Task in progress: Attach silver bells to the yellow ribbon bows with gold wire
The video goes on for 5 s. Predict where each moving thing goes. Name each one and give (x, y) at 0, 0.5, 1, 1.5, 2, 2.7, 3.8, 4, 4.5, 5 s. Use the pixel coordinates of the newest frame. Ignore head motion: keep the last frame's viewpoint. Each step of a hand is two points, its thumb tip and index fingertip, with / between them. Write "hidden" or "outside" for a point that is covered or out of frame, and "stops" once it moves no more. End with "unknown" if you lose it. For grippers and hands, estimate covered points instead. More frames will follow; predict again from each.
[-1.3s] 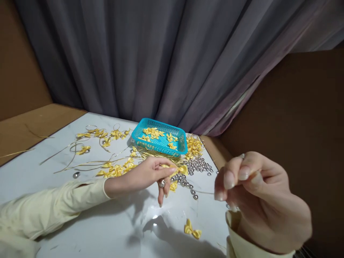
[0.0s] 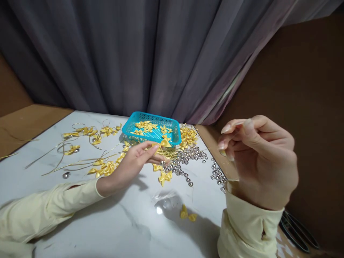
yellow ribbon bow: (164, 144) (155, 137) (156, 141) (168, 173) (168, 182) (168, 157) (172, 149) (170, 140) (170, 137) (168, 144)
small silver bell: hidden hidden hidden (171, 189) (163, 191) (165, 169) (172, 158) (170, 146) (168, 143) (164, 148)
needle with thin gold thread: (236, 130) (249, 133) (237, 131) (237, 130) (238, 131) (254, 141) hidden hidden (207, 199) (220, 197)
left hand: (161, 144)/(161, 150) (153, 138)/(151, 146) (154, 146)/(154, 153) (165, 169)/(158, 181) (165, 178)/(158, 193) (162, 157)/(160, 167) (167, 149)/(170, 156) (168, 144)/(166, 150) (169, 140)/(168, 143) (166, 143)/(164, 146)
right hand: (239, 122)/(242, 136) (246, 124)/(252, 138) (238, 125)/(243, 136) (237, 124)/(242, 135) (238, 125)/(243, 137) (256, 138)/(247, 140) unknown

